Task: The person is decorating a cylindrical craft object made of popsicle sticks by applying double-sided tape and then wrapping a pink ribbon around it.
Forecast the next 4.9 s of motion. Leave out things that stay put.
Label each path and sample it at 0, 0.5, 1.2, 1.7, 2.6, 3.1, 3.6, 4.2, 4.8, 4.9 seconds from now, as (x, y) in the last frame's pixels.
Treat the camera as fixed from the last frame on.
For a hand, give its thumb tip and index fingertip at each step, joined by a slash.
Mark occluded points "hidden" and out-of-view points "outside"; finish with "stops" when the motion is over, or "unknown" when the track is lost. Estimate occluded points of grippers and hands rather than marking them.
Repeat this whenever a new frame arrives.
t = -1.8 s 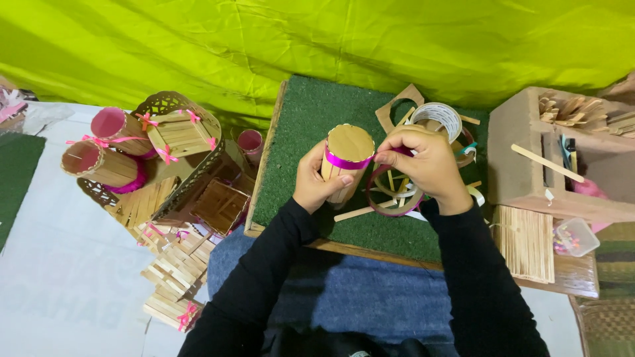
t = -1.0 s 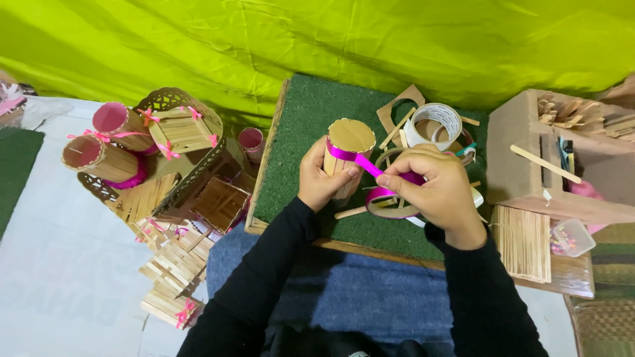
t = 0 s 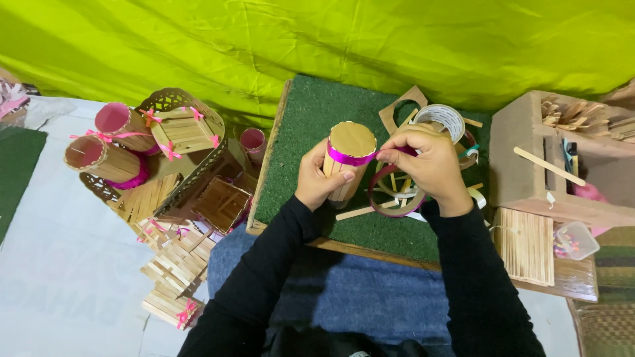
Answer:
pink ribbon roll: (396, 191) (394, 196) (394, 190) (390, 191) (394, 196) (388, 195) (387, 196) (384, 182) stops
left hand: (356, 176)/(349, 148) (353, 171)/(344, 145) (350, 178)/(347, 149) (342, 179)/(338, 142) (372, 180)/(347, 139) (366, 168)/(349, 130) (358, 166)/(344, 129) (344, 169)/(340, 139) (340, 173)/(340, 143) (339, 174)/(339, 144)

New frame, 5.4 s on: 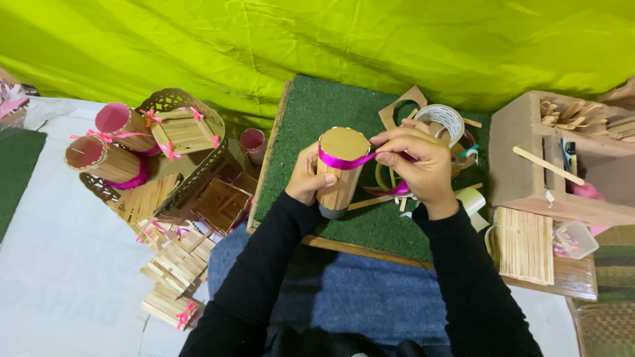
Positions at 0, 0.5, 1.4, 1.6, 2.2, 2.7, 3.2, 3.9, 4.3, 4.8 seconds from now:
left hand: (338, 179)/(341, 146) (340, 178)/(351, 152) (350, 185)/(351, 141) (347, 187)/(352, 142) (353, 189)/(356, 140) (360, 176)/(345, 129) (360, 178)/(346, 130) (356, 177)/(348, 130) (361, 174)/(341, 130) (357, 177)/(335, 133)
right hand: (372, 155)/(376, 157) (372, 158)/(379, 159) (375, 161)/(381, 161) (374, 162)/(380, 159) (373, 163)/(381, 159) (383, 168)/(391, 174) (386, 167)/(393, 172) (371, 157)/(380, 160) (367, 165)/(377, 168) (366, 173)/(374, 178)

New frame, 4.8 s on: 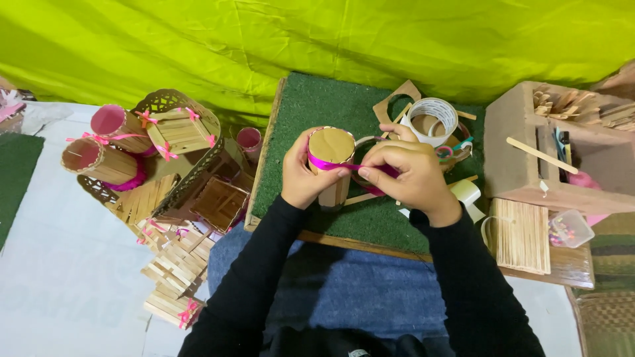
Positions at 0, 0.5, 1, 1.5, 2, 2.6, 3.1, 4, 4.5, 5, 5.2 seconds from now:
green-handled scissors: (446, 152) (446, 152) (446, 152) (446, 152) (446, 152) (446, 152) (446, 152) hidden hidden (439, 176) (479, 148)
left hand: (351, 174)/(328, 130) (357, 191)/(335, 126) (359, 170)/(332, 124) (357, 175)/(335, 128) (359, 177)/(339, 129) (353, 160)/(328, 123) (353, 163)/(334, 127) (355, 165)/(331, 127) (353, 162)/(329, 125) (352, 162)/(327, 127) (346, 161)/(326, 126)
right hand: (359, 169)/(368, 173) (366, 166)/(365, 158) (364, 177)/(369, 187) (365, 164)/(370, 172) (362, 159)/(367, 166) (365, 161)/(369, 163) (474, 147)/(487, 126) (430, 191)/(426, 167) (415, 199)/(428, 165) (486, 175)/(474, 166) (529, 156)/(519, 140)

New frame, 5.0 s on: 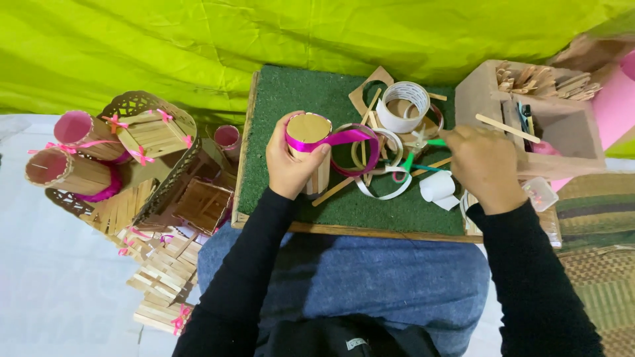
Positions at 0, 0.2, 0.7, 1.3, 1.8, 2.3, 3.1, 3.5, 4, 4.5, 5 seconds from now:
green-handled scissors: (415, 152) (449, 120) (417, 101) (419, 98) (360, 201) (342, 184) (331, 177) (329, 176) (330, 183) stops
left hand: (330, 148)/(303, 115) (325, 147)/(301, 114) (330, 146)/(301, 113) (332, 158)/(304, 117) (331, 168)/(304, 121) (328, 176)/(307, 124) (326, 167)/(303, 120) (325, 166)/(302, 122) (328, 167)/(303, 123) (326, 177)/(304, 127) (327, 175)/(305, 126)
right hand: (459, 149)/(448, 141) (497, 126)/(487, 111) (412, 112)/(435, 117) (420, 122)/(440, 93) (354, 229)/(365, 196) (337, 196)/(352, 168) (319, 189)/(336, 164) (314, 191)/(334, 167) (313, 204)/(334, 169) (322, 186)/(344, 168) (320, 181)/(342, 160)

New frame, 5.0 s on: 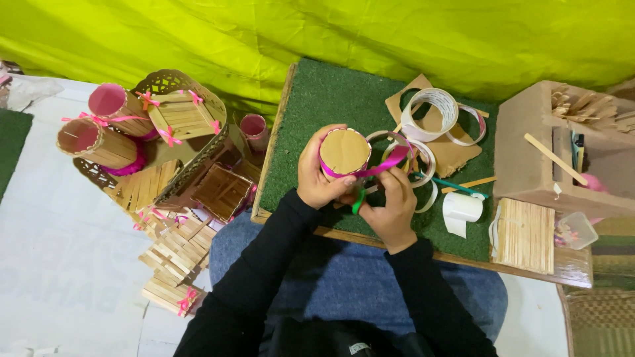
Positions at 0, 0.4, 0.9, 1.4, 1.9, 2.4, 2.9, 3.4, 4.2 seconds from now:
green-handled scissors: (360, 191) (359, 190) (359, 190) (363, 188) (364, 191) (366, 190) (368, 191) (370, 194) (379, 191)
right hand: (350, 188)/(376, 170) (346, 184)/(374, 172) (344, 188)/(372, 176) (348, 193)/(370, 185) (342, 199)/(369, 180) (340, 198)/(372, 180) (340, 202)/(368, 185) (340, 213)/(367, 187) (351, 201)/(383, 183)

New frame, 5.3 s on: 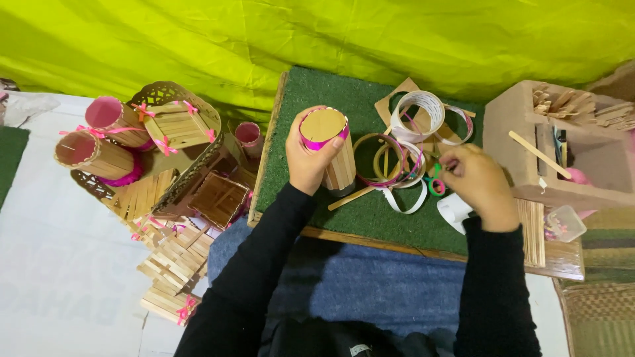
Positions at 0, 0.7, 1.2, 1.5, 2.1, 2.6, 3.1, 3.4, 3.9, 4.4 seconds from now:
popsicle stick cylinder: (329, 149) (338, 145) (352, 125) (327, 114) (326, 124) (327, 116) (328, 120) (326, 121) (325, 129) (325, 129)
pink ribbon roll: (377, 161) (377, 161) (377, 161) (377, 161) (377, 161) (377, 161) (377, 161) (379, 153) (433, 141) (409, 197)
green-handled scissors: (435, 175) (456, 174) stops
left hand: (344, 141)/(320, 110) (294, 135)/(303, 127) (346, 181)/(341, 118) (338, 151)/(322, 108) (344, 151)/(324, 110) (345, 152)/(325, 111) (349, 155)/(322, 104) (330, 148)/(302, 88) (365, 182)/(361, 167) (396, 230)/(400, 203)
right hand: (442, 180)/(445, 167) (356, 185)/(371, 135) (369, 120)/(346, 83) (337, 121)/(315, 81) (320, 139)/(312, 90) (320, 132)/(315, 78) (363, 138)/(368, 133) (368, 170)/(370, 167) (441, 161)/(440, 158) (400, 215)/(401, 214)

